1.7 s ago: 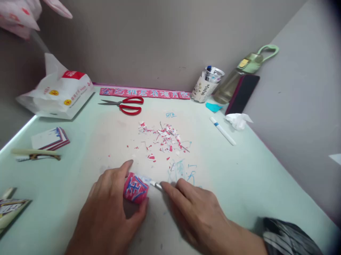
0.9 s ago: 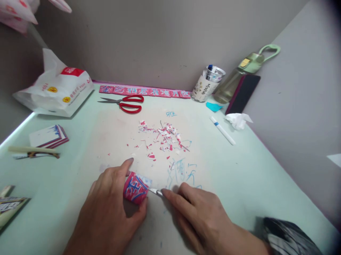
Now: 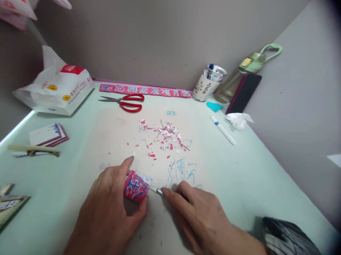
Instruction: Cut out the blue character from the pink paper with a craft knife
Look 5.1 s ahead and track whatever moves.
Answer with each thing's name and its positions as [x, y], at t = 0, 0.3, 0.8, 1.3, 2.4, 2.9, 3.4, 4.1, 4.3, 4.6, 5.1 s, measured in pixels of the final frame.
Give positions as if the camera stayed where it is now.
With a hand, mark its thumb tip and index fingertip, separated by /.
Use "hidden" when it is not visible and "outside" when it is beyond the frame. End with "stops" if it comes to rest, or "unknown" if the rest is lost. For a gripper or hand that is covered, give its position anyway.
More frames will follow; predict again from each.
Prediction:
silver craft knife: [159, 191] [157, 189] [158, 190] [156, 186] [155, 187] [156, 187] [156, 186] [155, 185] [154, 185] [155, 185] [158, 187]
right hand: [178, 206]/[163, 194] [177, 205]/[160, 189] [178, 207]/[161, 192] [177, 206]/[159, 189] [176, 204]/[159, 189] [176, 203]/[158, 188] [176, 201]/[160, 187] [176, 204]/[159, 190] [176, 204]/[159, 190] [177, 205]/[159, 188] [167, 202]/[151, 186]

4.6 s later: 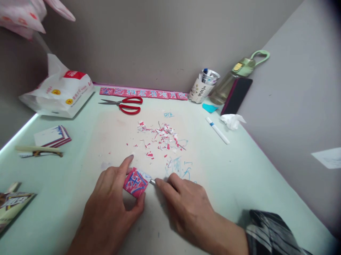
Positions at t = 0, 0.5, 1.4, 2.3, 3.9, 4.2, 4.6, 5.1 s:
pink paper square with blue character: [135, 183] [137, 185] [139, 185] [140, 188] [126, 181] [136, 188] stops
silver craft knife: [153, 182] [156, 184] [161, 187] hidden [178, 161] [170, 178] [156, 192] [156, 192]
left hand: [137, 185]/[131, 157] [138, 186]/[136, 158] [147, 193]/[137, 161] [144, 189]/[138, 161] [128, 185]/[110, 155] [136, 189]/[137, 163] [138, 187]/[133, 161] [141, 187]/[135, 162]
right hand: [173, 200]/[156, 185] [165, 198]/[150, 183] [165, 199]/[153, 184] [169, 197]/[155, 185] [179, 170]/[177, 175] [179, 187]/[168, 182] [170, 204]/[159, 196] [169, 204]/[161, 200]

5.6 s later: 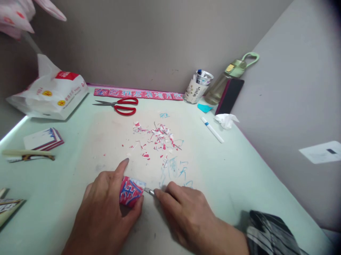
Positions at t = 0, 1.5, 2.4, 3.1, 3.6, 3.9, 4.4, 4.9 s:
pink paper square with blue character: [131, 192] [133, 191] [133, 191] [131, 193] [134, 195] [127, 187] [129, 188] [129, 188]
silver craft knife: [151, 192] [150, 188] [149, 186] [161, 173] [183, 164] [168, 170] [152, 194] [152, 193]
right hand: [167, 205]/[156, 200] [170, 204]/[154, 193] [170, 205]/[154, 195] [165, 179]/[162, 182] [171, 172]/[169, 175] [173, 181]/[162, 171] [163, 202]/[153, 197] [163, 203]/[153, 198]

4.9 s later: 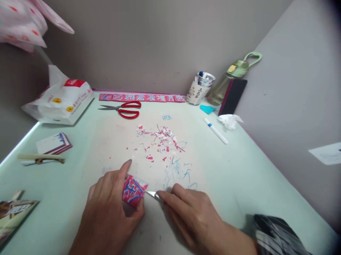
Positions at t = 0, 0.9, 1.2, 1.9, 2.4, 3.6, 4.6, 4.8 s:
silver craft knife: [156, 196] [152, 193] [152, 196] [150, 194] [158, 193] [154, 196] [150, 192] [150, 183]
right hand: [168, 205]/[158, 200] [170, 212]/[157, 206] [172, 217]/[157, 210] [165, 213]/[154, 213] [167, 200]/[158, 198] [164, 202]/[159, 200] [162, 198]/[156, 196] [163, 191]/[157, 191]

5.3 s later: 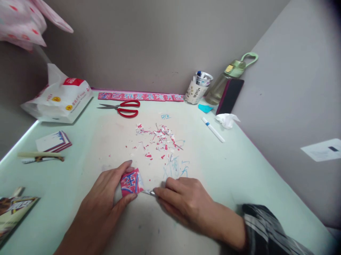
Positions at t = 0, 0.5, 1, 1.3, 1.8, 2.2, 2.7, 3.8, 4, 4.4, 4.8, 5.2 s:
silver craft knife: [152, 193] [152, 191] [150, 191] [151, 193] [149, 186] [151, 191] [148, 187] [150, 185] [148, 184] [150, 185] [150, 186] [151, 189]

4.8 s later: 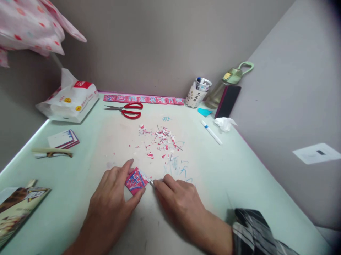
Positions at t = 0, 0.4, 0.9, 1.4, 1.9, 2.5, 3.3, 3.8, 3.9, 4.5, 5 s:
silver craft knife: [151, 183] [152, 185] [154, 182] [154, 183] [151, 182] [156, 184] [154, 189] stops
left hand: [139, 180]/[132, 161] [139, 181]/[133, 161] [138, 181]/[132, 160] [136, 181]/[132, 161] [136, 181]/[132, 162] [134, 183]/[131, 159] stops
right hand: [164, 191]/[155, 190] [160, 191]/[155, 190] [163, 187]/[165, 192] [161, 188]/[162, 193] [160, 188]/[159, 193] [164, 189]/[159, 188] [163, 194]/[158, 194] [162, 194]/[158, 194] [162, 193]/[158, 194] [162, 194]/[159, 196] [164, 195]/[162, 198]

